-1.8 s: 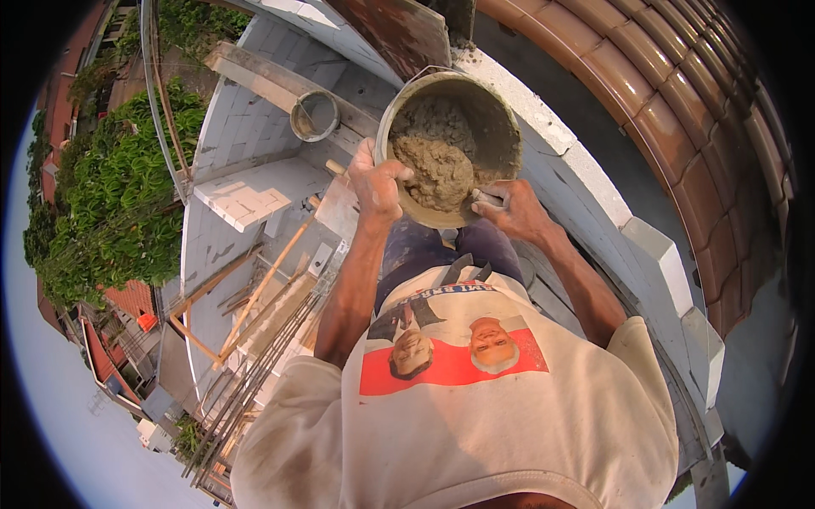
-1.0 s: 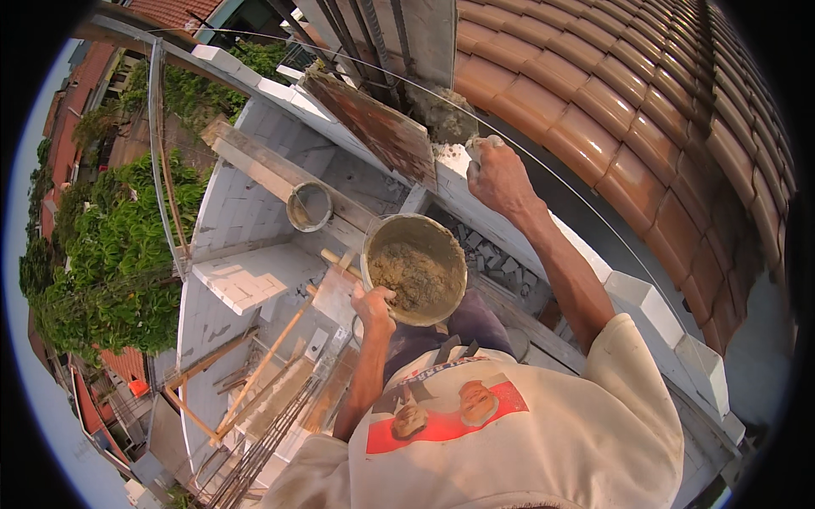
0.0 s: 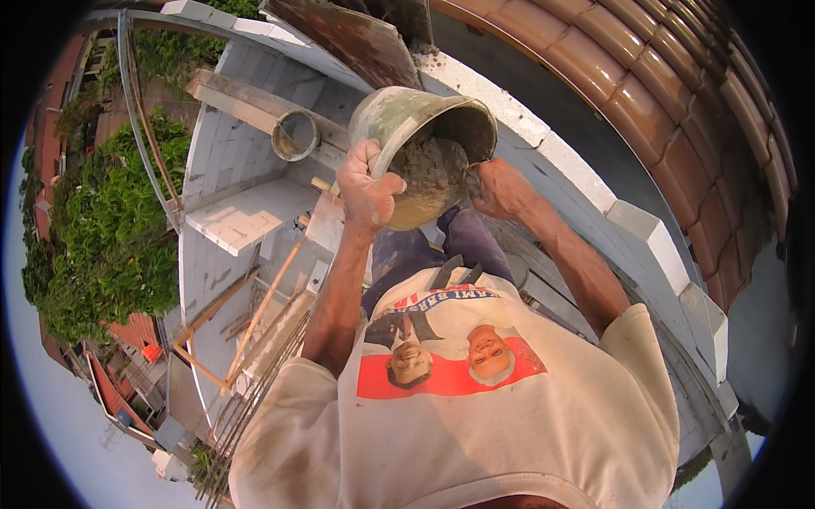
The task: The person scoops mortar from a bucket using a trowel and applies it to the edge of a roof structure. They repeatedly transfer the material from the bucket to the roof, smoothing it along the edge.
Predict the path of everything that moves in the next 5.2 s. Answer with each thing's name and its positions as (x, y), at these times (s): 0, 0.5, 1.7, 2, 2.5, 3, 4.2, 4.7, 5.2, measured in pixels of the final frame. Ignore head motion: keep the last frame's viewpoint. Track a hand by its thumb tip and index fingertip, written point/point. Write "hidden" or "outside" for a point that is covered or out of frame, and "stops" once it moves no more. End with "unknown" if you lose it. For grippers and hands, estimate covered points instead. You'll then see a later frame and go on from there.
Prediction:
greenish mortar bucket: (420, 150) (419, 157) (391, 184) (401, 172) (411, 144) (399, 132) (422, 158) (410, 174) (412, 148)
wooden-handled trowel: (456, 171) (429, 191) (423, 36) (474, 77) (435, 130) (449, 141) (463, 164) (426, 31) (447, 130)
left hand: (395, 179)/(379, 169) (376, 176)/(359, 166) (363, 207)/(349, 189) (372, 200)/(359, 180) (372, 167)/(363, 148) (376, 174)/(362, 171) (391, 183)/(375, 165) (380, 197)/(365, 184) (380, 173)/(367, 163)
right hand: (480, 194)/(479, 182) (447, 206)/(448, 194) (448, 69)/(447, 47) (490, 132)/(500, 108) (463, 166)/(458, 149) (472, 176)/(473, 163) (492, 203)/(494, 202) (452, 61)/(448, 36) (463, 170)/(463, 154)

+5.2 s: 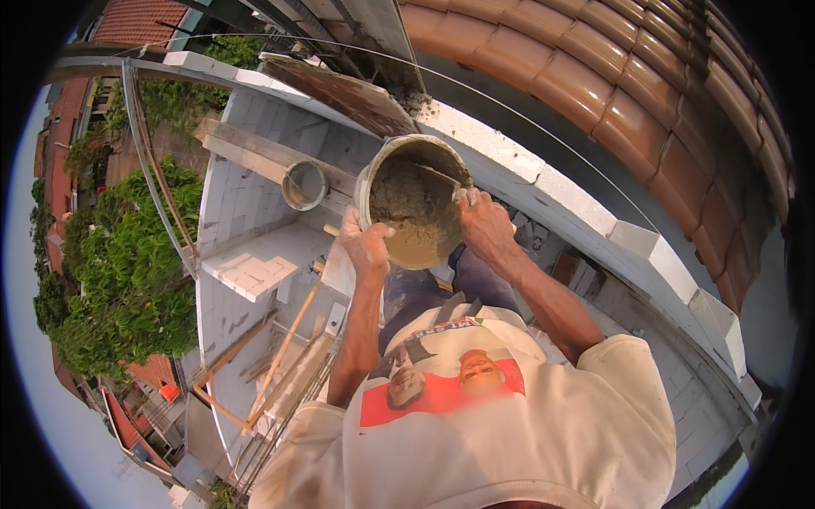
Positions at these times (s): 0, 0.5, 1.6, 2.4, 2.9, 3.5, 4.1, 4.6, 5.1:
greenish mortar bucket: (414, 201) (401, 188) (414, 208) (406, 205) (396, 188) (391, 187) (385, 183) (409, 199) (417, 186)
wooden-handled trowel: (446, 179) (444, 174) (454, 207) (459, 179) (427, 191) (394, 191) (423, 195) (409, 228) (428, 218)
left hand: (387, 227)/(373, 219) (384, 229)/(370, 229) (382, 221)/(369, 213) (378, 232)/(364, 220) (364, 218)/(354, 210) (354, 214)/(338, 214) (370, 241)/(356, 242) (365, 238)/(350, 233) (370, 200)/(364, 194)
right hand: (464, 216)/(463, 201) (458, 217)/(459, 204) (487, 244)/(484, 237) (484, 228)/(484, 198) (457, 224)/(452, 201) (433, 228)/(433, 215) (449, 234)/(445, 213) (435, 258)/(440, 259) (461, 256)/(468, 257)

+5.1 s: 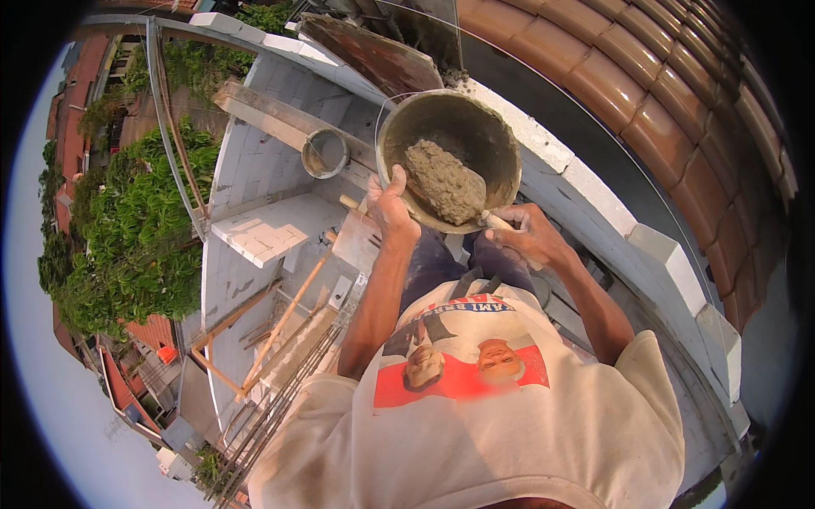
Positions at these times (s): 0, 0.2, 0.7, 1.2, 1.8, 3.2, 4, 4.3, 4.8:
greenish mortar bucket: (448, 160) (432, 180) (426, 207) (429, 170) (431, 162) (424, 172) (393, 238) (389, 235) (398, 240)
wooden-handled trowel: (458, 192) (480, 177) (449, 64) (449, 170) (422, 165) (424, 210) (470, 95) (474, 108) (467, 101)
left hand: (399, 169)/(393, 163) (398, 194)/(385, 184) (399, 224)/(386, 208) (393, 197)/(382, 179) (390, 188)/(372, 185) (381, 190)/(371, 189) (368, 254)/(362, 248) (369, 250)/(369, 246) (377, 256)/(367, 247)
right hand: (488, 234)/(495, 236) (509, 218)/(510, 218) (468, 93)/(467, 70) (477, 209)/(477, 187) (462, 202)/(452, 178) (455, 246)/(453, 243) (476, 144)/(482, 118) (472, 154)/(479, 141) (462, 141)/(466, 129)

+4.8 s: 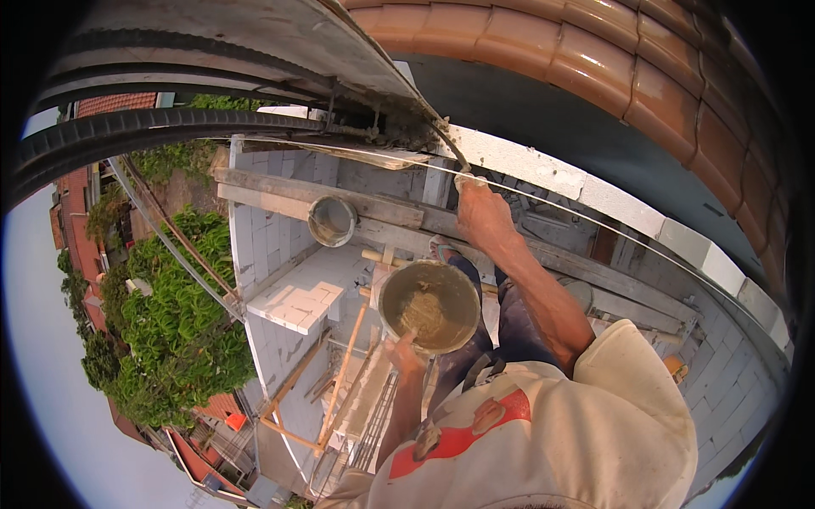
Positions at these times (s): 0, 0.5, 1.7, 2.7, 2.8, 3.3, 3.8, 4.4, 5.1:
greenish mortar bucket: (429, 307) (429, 307) (433, 308) (429, 293) (423, 293) (357, 308) (319, 267) hidden hidden
wooden-handled trowel: (456, 155) (457, 159) (461, 143) (524, 228) (525, 241) (528, 238) (468, 212) (432, 191) (406, 196)
left hand: (414, 330)/(402, 322) (416, 330)/(403, 321) (420, 333)/(410, 326) (427, 318)/(420, 318) (423, 317)/(418, 318) (358, 333)/(360, 331) (448, 315)/(434, 310) (426, 261)/(418, 257) (412, 260)/(403, 258)
right hand: (465, 205)/(465, 188) (487, 204)/(484, 189) (500, 182)/(492, 158) (538, 265)/(544, 259) (541, 274)/(548, 269) (547, 266)/(553, 260) (486, 232)/(498, 223) (451, 202)/(456, 192) (430, 180)/(424, 169)

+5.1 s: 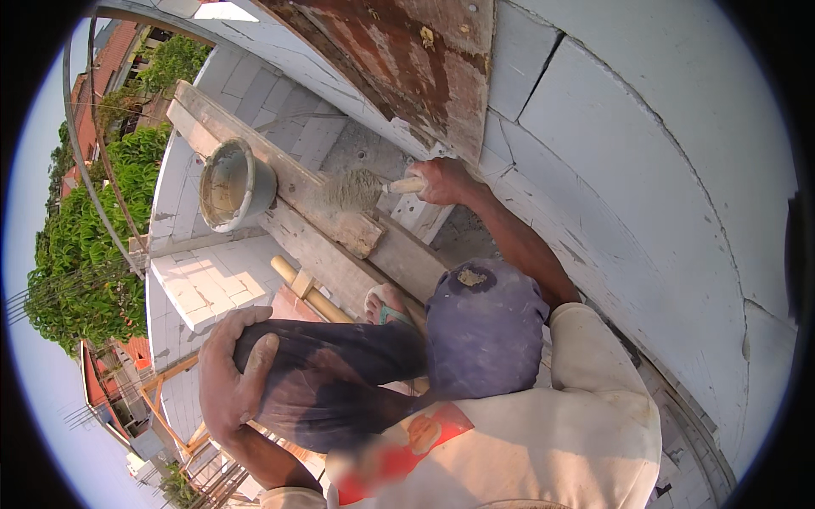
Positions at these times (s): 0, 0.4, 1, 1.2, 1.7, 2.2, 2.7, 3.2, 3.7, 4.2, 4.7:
wooden-handled trowel: (363, 190) (361, 192) (362, 134) (367, 164) (382, 115) (363, 117) (320, 163) (403, 149) (416, 162) (406, 172) (410, 147)
right hand: (418, 179)/(417, 157) (422, 176)/(417, 151) (428, 175)/(418, 152) (433, 178)/(423, 154) (427, 174)/(416, 157) (416, 175)/(402, 158) (393, 157)/(384, 138) (448, 182)/(441, 165) (456, 196)/(454, 189) (455, 186)/(454, 177) (451, 188)/(447, 179)

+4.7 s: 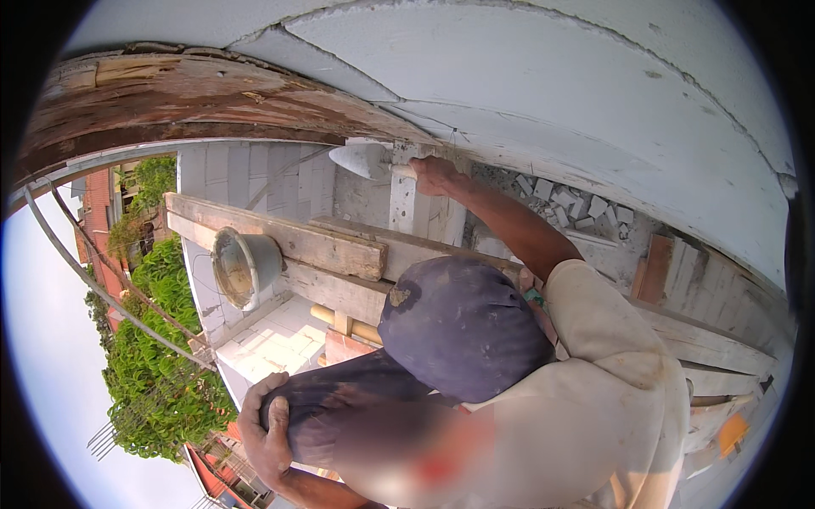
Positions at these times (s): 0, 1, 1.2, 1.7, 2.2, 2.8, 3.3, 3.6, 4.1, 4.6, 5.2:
wooden-handled trowel: (369, 162) (308, 142) (298, 146) (319, 487) hidden outside outside hidden hidden outside outside
left hand: (284, 398)/(279, 379) (306, 336)/(309, 324) (318, 359)/(306, 337) outside/(337, 492) outside outside outside outside outside outside outside
right hand: (425, 179)/(419, 172) (376, 180)/(362, 155) (379, 180)/(366, 152) outside unknown

